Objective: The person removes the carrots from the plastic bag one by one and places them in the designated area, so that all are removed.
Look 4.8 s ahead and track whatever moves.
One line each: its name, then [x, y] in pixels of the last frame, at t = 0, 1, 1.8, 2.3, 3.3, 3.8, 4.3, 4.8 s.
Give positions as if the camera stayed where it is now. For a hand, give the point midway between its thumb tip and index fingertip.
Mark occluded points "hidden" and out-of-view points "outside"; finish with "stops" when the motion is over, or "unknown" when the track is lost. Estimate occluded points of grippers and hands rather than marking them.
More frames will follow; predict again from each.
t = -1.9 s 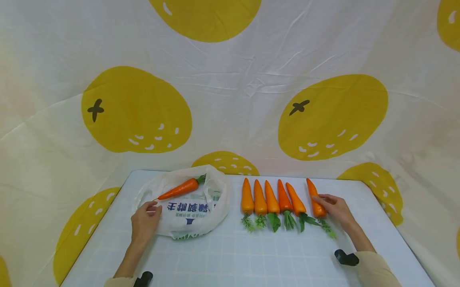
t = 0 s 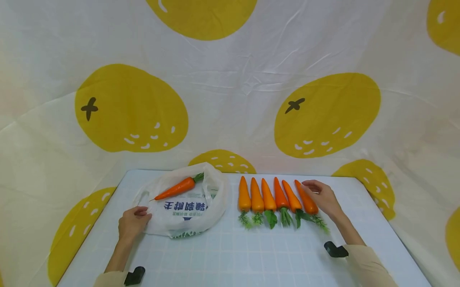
right hand: [303, 187] [247, 175] [204, 175] [185, 182] [173, 191] [171, 191] [173, 193] [168, 193]

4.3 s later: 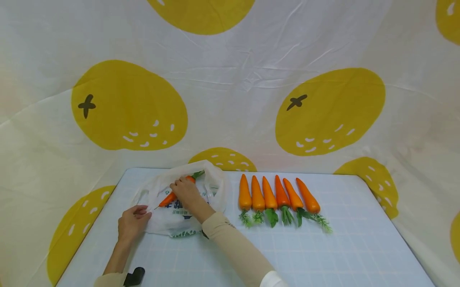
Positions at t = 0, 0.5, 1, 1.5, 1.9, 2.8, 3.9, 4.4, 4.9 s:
red-orange carrot with green stalks: [178, 192] [174, 189] [170, 191] [175, 185] [186, 179] [217, 171] [263, 176] [290, 180] [313, 186]
right hand: [173, 191] [168, 191] [164, 193] [168, 188] [182, 177] [219, 166] [266, 172] [294, 175] [319, 180]

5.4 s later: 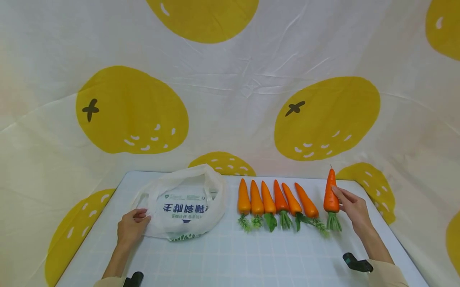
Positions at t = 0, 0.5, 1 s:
red-orange carrot with green stalks: [331, 195] [329, 199] [324, 202]
right hand: [337, 189] [334, 195] [328, 198]

